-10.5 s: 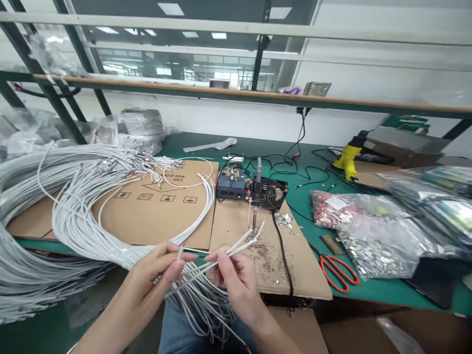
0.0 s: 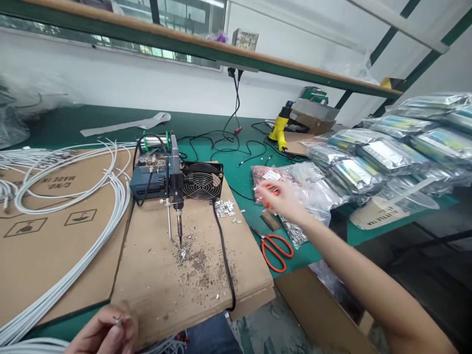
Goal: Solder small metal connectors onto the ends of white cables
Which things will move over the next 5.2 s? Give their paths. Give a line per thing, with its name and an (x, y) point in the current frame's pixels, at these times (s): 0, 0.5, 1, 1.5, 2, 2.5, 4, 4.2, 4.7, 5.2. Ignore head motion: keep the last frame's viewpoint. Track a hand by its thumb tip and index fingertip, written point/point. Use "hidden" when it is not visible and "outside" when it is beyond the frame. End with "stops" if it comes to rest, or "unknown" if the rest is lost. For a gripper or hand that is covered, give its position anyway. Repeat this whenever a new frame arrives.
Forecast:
single white cable: hidden hidden outside (182, 328) outside outside hidden outside (139, 317) (141, 307)
handful of orange and silver connectors: (265, 194) (227, 222) (235, 230) stops
single orange and silver connector: hidden hidden hidden hidden hidden hidden hidden (241, 249) (224, 245) (187, 247)
right hand: (257, 188)/(255, 194) (217, 226)/(215, 228) (234, 218)/(227, 215) (187, 321)/(190, 320) (208, 292)/(221, 308) outside (222, 287)/(217, 280) (244, 252)/(244, 253) (228, 254)/(223, 255) (183, 249)/(188, 248)

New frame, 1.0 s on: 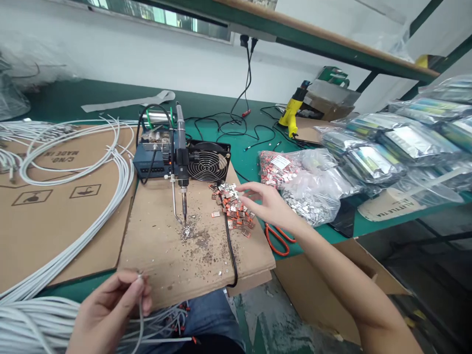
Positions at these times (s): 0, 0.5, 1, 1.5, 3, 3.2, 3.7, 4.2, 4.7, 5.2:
single white cable: (141, 320) (185, 297) (183, 323) (174, 325) hidden (131, 342) (144, 285) (146, 276) (145, 272) (147, 272)
single orange and silver connector: hidden hidden hidden hidden hidden (245, 231) (229, 225) (191, 225) stops
left hand: (154, 279)/(144, 293) (193, 299)/(191, 304) (189, 316)/(184, 330) (182, 324)/(181, 334) unknown
right hand: (240, 199)/(233, 196) (190, 292)/(193, 291) (213, 267)/(225, 282) (177, 321)/(183, 328) (225, 263)/(221, 257) (248, 233)/(248, 234) (232, 234)/(227, 235) (188, 226)/(192, 226) stops

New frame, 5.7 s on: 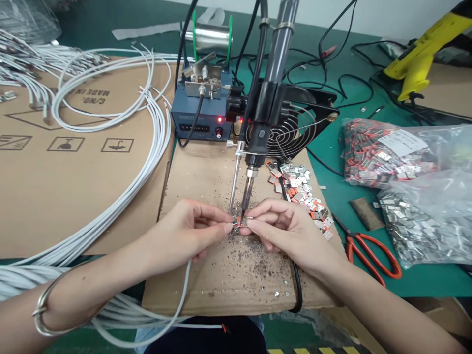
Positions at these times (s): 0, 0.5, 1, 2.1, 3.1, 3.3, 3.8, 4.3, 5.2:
single white cable: (185, 287) (186, 286) (187, 287) (185, 288) (186, 290) (188, 300) (189, 307) stops
single orange and silver connector: (243, 222) (244, 223) (244, 222) (245, 223) (245, 226) (245, 235) (247, 242) stops
left hand: (235, 229)/(237, 242) (236, 229)/(235, 239) (235, 230)/(233, 244) (234, 234)/(232, 238) (239, 229)/(230, 238) (241, 241)/(232, 248) (245, 251)/(236, 255) (248, 251)/(237, 255) (250, 251)/(236, 254)
right hand: (245, 223)/(247, 222) (243, 224)/(247, 223) (242, 224)/(247, 223) (243, 225)/(244, 222) (243, 229)/(243, 229) (250, 241)/(247, 235) (253, 250)/(245, 250) stops

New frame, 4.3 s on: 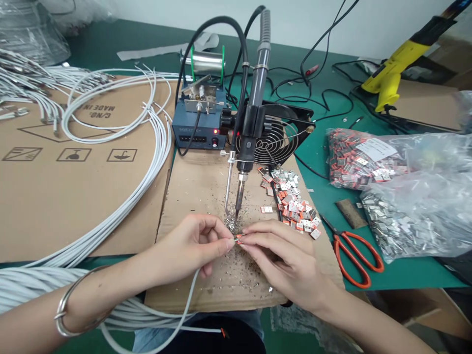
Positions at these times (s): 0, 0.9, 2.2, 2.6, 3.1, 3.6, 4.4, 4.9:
single white cable: (190, 295) (190, 295) (191, 295) (190, 296) (190, 296) (189, 298) (190, 283) (191, 280)
single orange and silver connector: (240, 238) (241, 238) (241, 237) (241, 237) (240, 237) (240, 236) (239, 224) (239, 223)
left hand: (242, 246)/(233, 251) (244, 246)/(231, 250) (242, 243)/(230, 247) (241, 243)/(231, 247) (240, 242)/(232, 246) (238, 241)/(230, 247) (236, 228)/(227, 234) (236, 226)/(227, 231)
right hand: (247, 244)/(239, 244) (249, 244)/(239, 244) (249, 244)/(240, 244) (249, 244)/(240, 242) (251, 244)/(240, 243) (250, 245)/(239, 245) (235, 229)/(239, 222) (237, 225)/(240, 220)

